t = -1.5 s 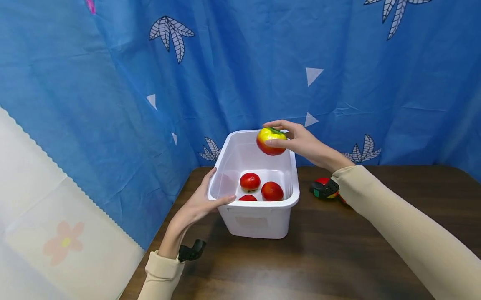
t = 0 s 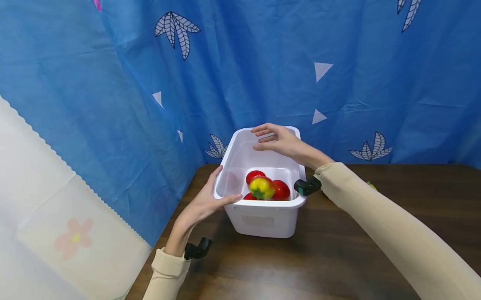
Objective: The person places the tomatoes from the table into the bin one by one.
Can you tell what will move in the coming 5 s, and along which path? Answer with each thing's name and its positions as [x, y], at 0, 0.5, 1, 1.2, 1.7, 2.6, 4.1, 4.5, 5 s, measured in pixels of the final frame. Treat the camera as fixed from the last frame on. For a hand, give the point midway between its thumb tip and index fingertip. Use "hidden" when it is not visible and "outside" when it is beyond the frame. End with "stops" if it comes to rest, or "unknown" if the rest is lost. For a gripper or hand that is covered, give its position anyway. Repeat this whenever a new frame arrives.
yellow-red tomato with green stem: [364, 193] [364, 193] [364, 193] [364, 193] [364, 193] [367, 194] [366, 194] [368, 189] [355, 173]
right hand: [253, 140] [273, 136] [313, 143] [326, 150] [356, 166] [360, 192] [363, 190] [365, 185] [352, 168]

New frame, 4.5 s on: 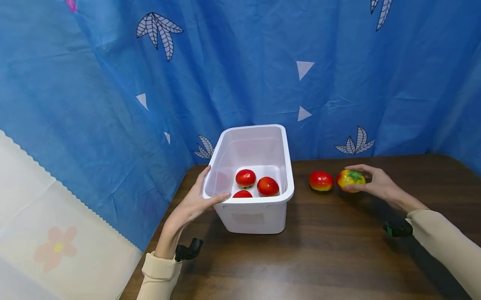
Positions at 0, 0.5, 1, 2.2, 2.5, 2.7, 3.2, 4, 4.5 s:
yellow-red tomato with green stem: [351, 180] [338, 166] [311, 147] [244, 139] [241, 138] [242, 141] [269, 191] stops
right hand: [348, 177] [336, 161] [310, 142] [244, 134] [240, 134] [241, 137] [245, 136] [300, 139] [316, 157]

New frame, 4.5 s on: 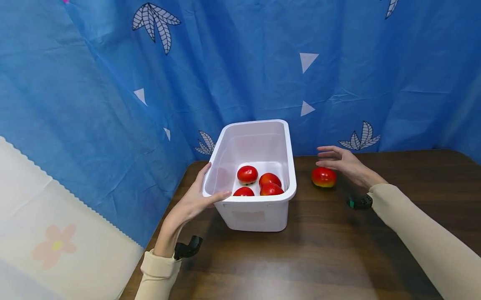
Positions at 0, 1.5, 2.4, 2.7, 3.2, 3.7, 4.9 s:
red tomato with yellow underside: [324, 177] [328, 176] [307, 141] [290, 130] [251, 132] [243, 138] [252, 180]
right hand: [319, 154] [323, 171] [303, 133] [285, 123] [246, 125] [237, 131] [295, 136]

